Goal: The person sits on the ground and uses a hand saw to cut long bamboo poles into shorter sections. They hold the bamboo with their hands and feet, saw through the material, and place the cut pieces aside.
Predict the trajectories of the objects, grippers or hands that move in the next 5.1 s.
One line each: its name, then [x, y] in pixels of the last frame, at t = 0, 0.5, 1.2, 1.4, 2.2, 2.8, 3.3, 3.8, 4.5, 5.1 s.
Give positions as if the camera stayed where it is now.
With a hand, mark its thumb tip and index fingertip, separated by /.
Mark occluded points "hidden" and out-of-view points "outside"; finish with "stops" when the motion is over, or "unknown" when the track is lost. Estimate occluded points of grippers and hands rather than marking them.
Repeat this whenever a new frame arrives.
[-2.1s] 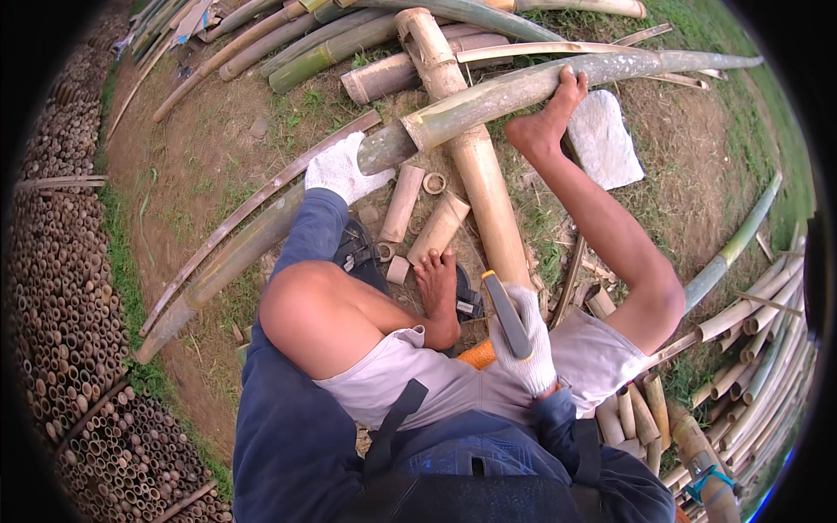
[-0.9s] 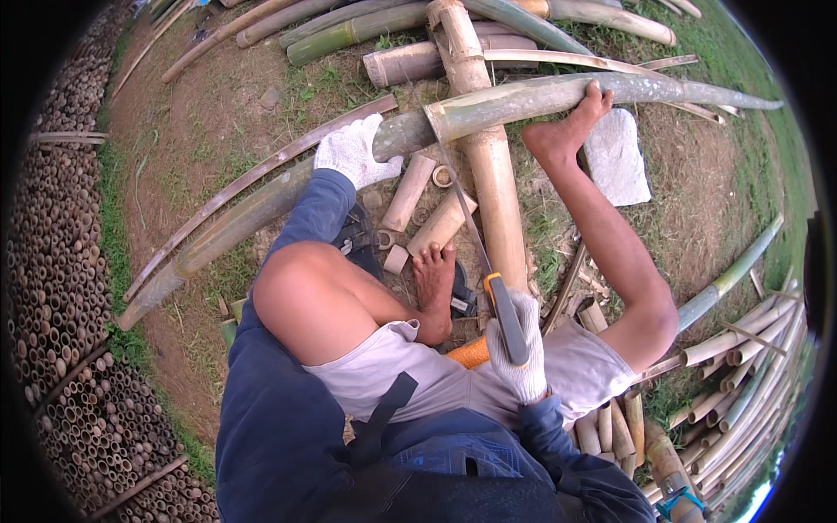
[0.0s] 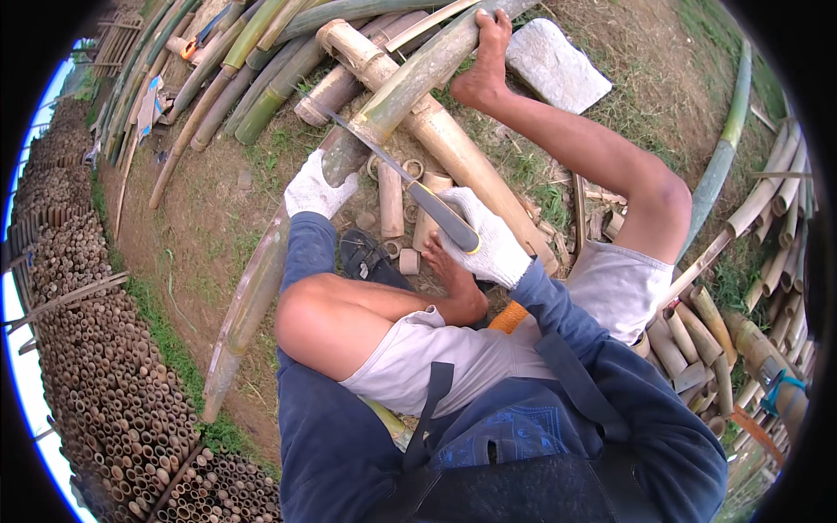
hand saw with grey and orange handle: [403, 177] [371, 146] [383, 158] [503, 272] [426, 177] [452, 180] [511, 246] [488, 210] [520, 265] [507, 272]
left hand: [353, 175]/[320, 149] [353, 174]/[322, 151] [359, 177]/[324, 152] [366, 173]/[335, 160] [370, 176]/[330, 150] stops
right hand: [452, 249]/[449, 209] [406, 202]/[406, 167] [420, 213]/[420, 178] [529, 324]/[528, 287] [475, 237]/[469, 208] [491, 230]/[483, 204] [538, 296]/[530, 266] [513, 261]/[509, 230] [538, 294]/[530, 282] [532, 327]/[527, 292]

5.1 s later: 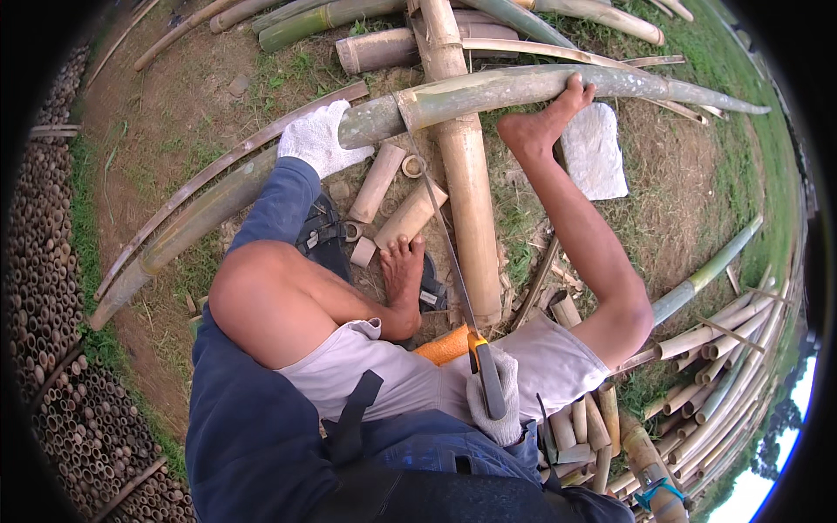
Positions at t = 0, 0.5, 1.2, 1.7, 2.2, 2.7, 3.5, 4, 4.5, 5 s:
hand saw with grey and orange handle: [468, 314] [414, 172] [402, 155] [400, 158] stops
left hand: [369, 148]/[343, 102] [364, 148]/[341, 104] [354, 142]/[337, 103] stops
right hand: [470, 371]/[481, 341] [419, 229]/[437, 202] [408, 219]/[423, 191] [406, 213]/[418, 191] [407, 213]/[417, 191] [407, 218]/[419, 192] stops

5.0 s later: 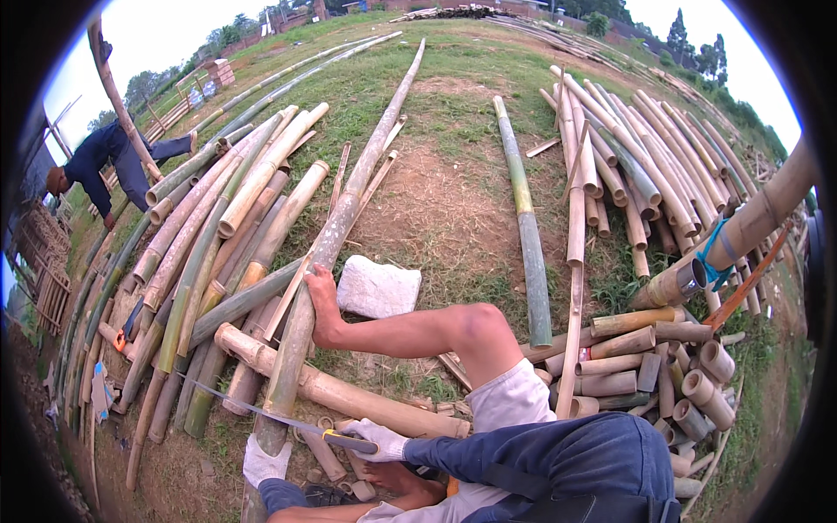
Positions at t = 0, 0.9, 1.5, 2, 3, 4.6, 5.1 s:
hand saw with grey and orange handle: [314, 430] [309, 429] [307, 429] [368, 446] [288, 416] [419, 442] [379, 436]
right hand: [352, 450]/[342, 431] [351, 452]/[341, 435] [348, 454]/[338, 435] [416, 468]/[393, 444] [327, 432]/[319, 420] [444, 452]/[426, 440] [435, 452]/[418, 440]

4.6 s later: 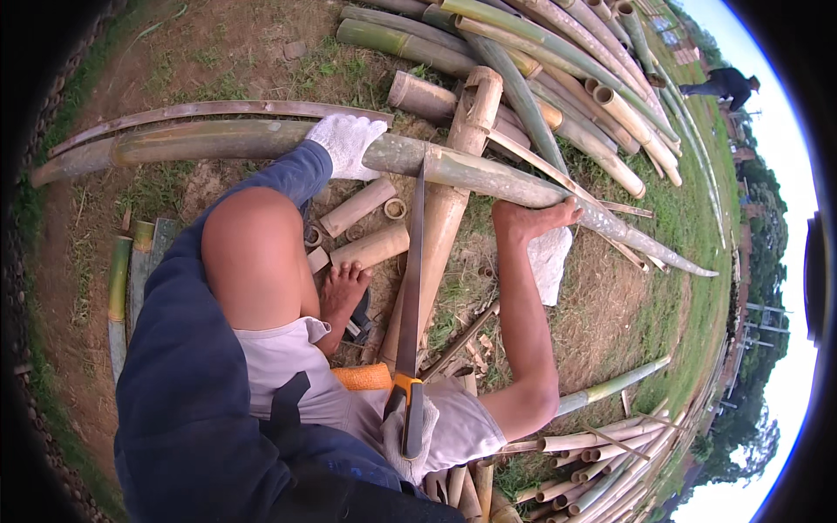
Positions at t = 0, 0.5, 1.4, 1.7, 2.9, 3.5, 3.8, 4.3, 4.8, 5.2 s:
hand saw with grey and orange handle: [408, 340] [409, 290] [414, 220] [408, 268] [416, 232] [421, 181] [409, 298] [400, 337] [405, 243] [416, 173]
right hand: [400, 369]/[413, 349] [398, 359]/[411, 339] [396, 285]/[413, 265] [389, 333]/[410, 311] [397, 304]/[416, 283] [402, 248]/[419, 230] [396, 356]/[414, 332] [385, 387]/[409, 363] [379, 311]/[406, 287] [391, 231]/[416, 211]

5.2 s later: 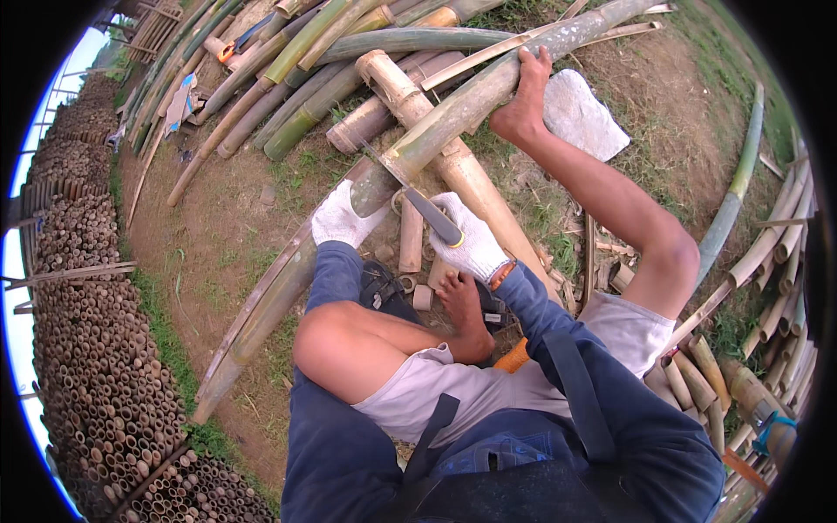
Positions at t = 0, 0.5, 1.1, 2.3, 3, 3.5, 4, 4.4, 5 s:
hand saw with grey and orange handle: [403, 187] [463, 252] [484, 268] [503, 290] [476, 255] [507, 302] [469, 244] [418, 187] [423, 196]
right hand: [433, 239]/[435, 208] [489, 305]/[490, 269] [507, 315]/[505, 281] [528, 342]/[528, 312] [505, 304]/[497, 273] [532, 352]/[530, 321] [500, 301]/[497, 271] [443, 231]/[442, 206] [449, 243]/[450, 216]

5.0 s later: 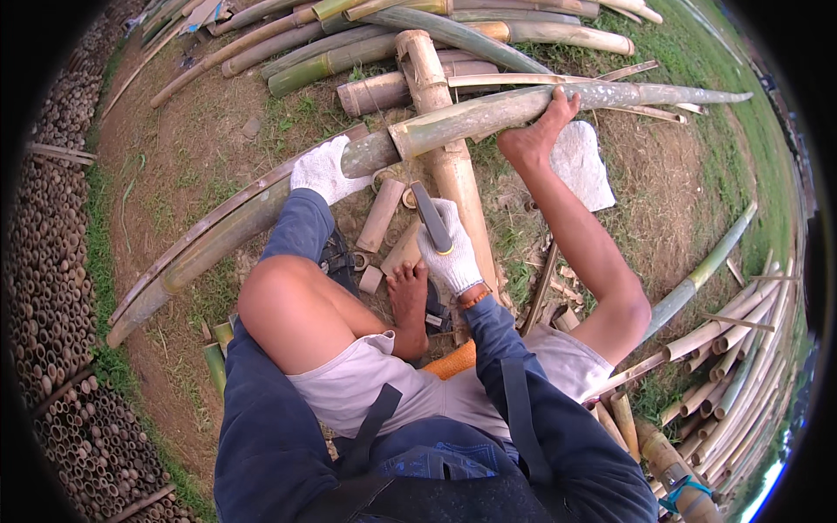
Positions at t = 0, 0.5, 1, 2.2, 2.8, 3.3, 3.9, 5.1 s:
hand saw with grey and orange handle: [413, 180] [450, 266] [461, 294] [458, 266] [454, 261] [418, 190] [414, 184] [404, 178]
right hand: [421, 234]/[432, 209] [462, 321]/[467, 291] [470, 351]/[480, 321] [471, 308]/[473, 286] [468, 324]/[476, 300] [432, 249]/[437, 224] [421, 238]/[428, 215] [408, 224]/[420, 199]

